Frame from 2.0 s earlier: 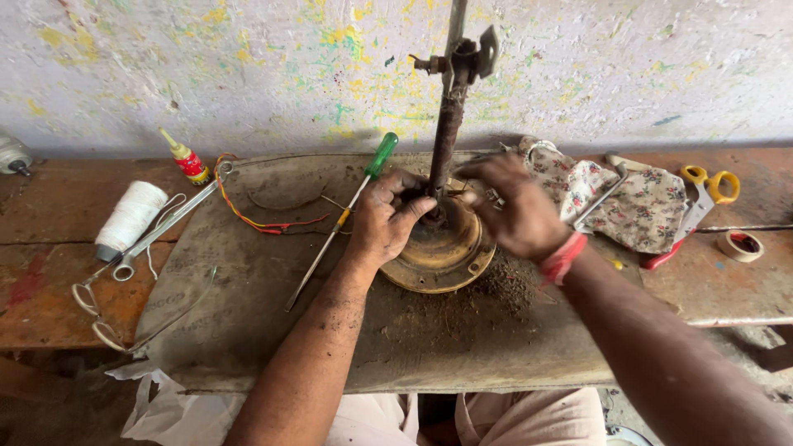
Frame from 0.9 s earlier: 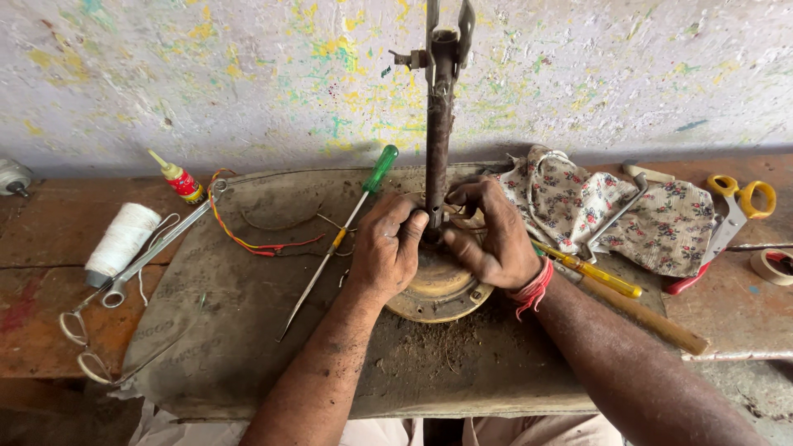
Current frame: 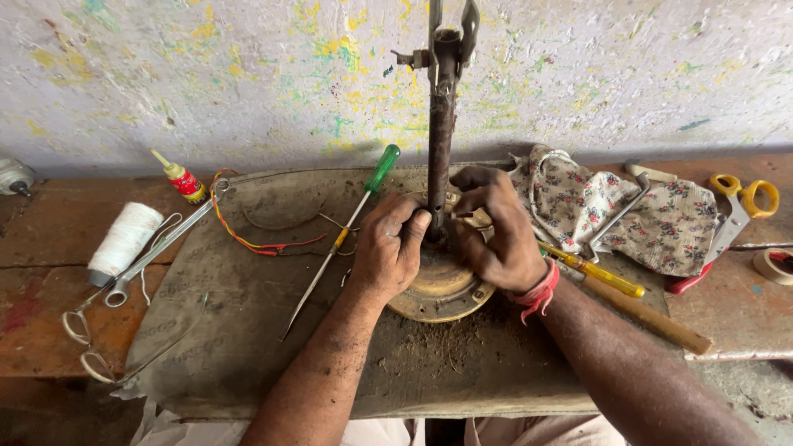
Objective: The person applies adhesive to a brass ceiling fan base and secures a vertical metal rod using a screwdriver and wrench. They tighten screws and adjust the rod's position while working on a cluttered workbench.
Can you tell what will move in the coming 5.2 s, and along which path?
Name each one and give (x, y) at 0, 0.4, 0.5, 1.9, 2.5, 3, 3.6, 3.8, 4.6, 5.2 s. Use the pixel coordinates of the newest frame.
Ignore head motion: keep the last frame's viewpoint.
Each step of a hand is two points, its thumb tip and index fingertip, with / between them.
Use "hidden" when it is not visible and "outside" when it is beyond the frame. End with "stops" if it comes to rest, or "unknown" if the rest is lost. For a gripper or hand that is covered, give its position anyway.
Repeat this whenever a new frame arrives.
right hand: (456, 223)/(462, 208) (463, 224)/(464, 208) (467, 229)/(462, 205) (473, 240)/(467, 212) (474, 240)/(472, 213) (473, 240)/(473, 212) (475, 238)/(471, 210) (473, 238)/(471, 211) (471, 225)/(473, 211) (471, 215)/(476, 214)

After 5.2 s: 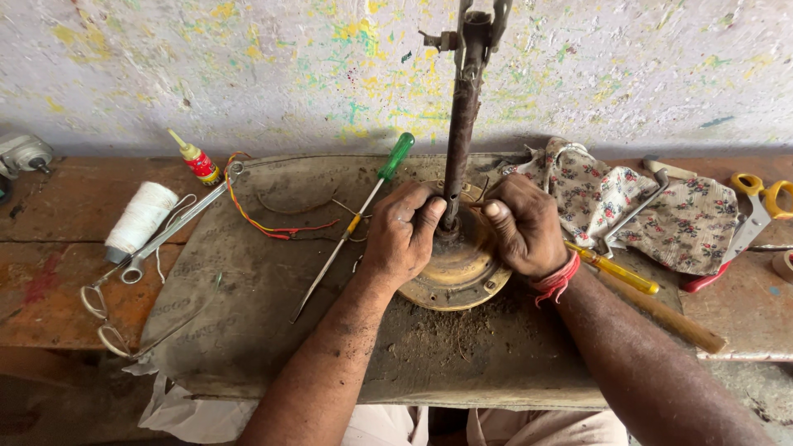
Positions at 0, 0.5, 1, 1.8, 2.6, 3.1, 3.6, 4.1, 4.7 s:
rusty metal rod with bracket: (463, 114) (463, 113) (460, 112) (450, 123) (465, 133) (456, 142) (461, 140) (454, 132) (464, 87)
red, white and black fan lead wires: (477, 202) (477, 204) (482, 206) (478, 204) (473, 206) (488, 219) stops
left hand: (443, 199)/(438, 206) (444, 199)/(439, 206) (453, 213)/(445, 199) (430, 203)/(430, 209) (359, 169)/(367, 195) (488, 247)/(480, 227) (478, 228)/(447, 198) (473, 206)/(461, 189) (473, 186)/(467, 177)
right hand: (486, 206)/(491, 206) (490, 203)/(495, 209) (506, 214)/(506, 207) (494, 210)/(497, 202) (490, 211)/(495, 208) (514, 227)/(502, 193) (545, 193)/(536, 185) (537, 185)/(541, 181) (522, 183)/(531, 180)

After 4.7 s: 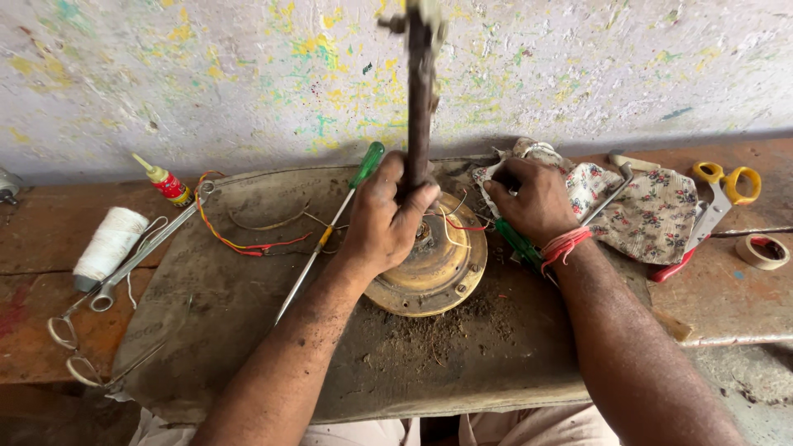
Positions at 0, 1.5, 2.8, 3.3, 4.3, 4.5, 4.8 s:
rusty metal rod with bracket: (420, 93) (461, 165) (447, 192) stops
red, white and black fan lead wires: (458, 224) (458, 224) (399, 248) (410, 260) (448, 246) stops
left hand: (434, 190)/(428, 182) (425, 171)/(432, 158) (419, 221)/(419, 206) (412, 219)/(411, 205) (374, 178)/(378, 166) (394, 205)/(400, 179) (412, 247)/(406, 185)
right hand: (489, 184)/(498, 180) (586, 155)/(588, 138) (434, 215)/(433, 207) (417, 237)/(420, 208) (545, 203)/(539, 194) (518, 240)/(510, 221) (509, 241)/(506, 223)

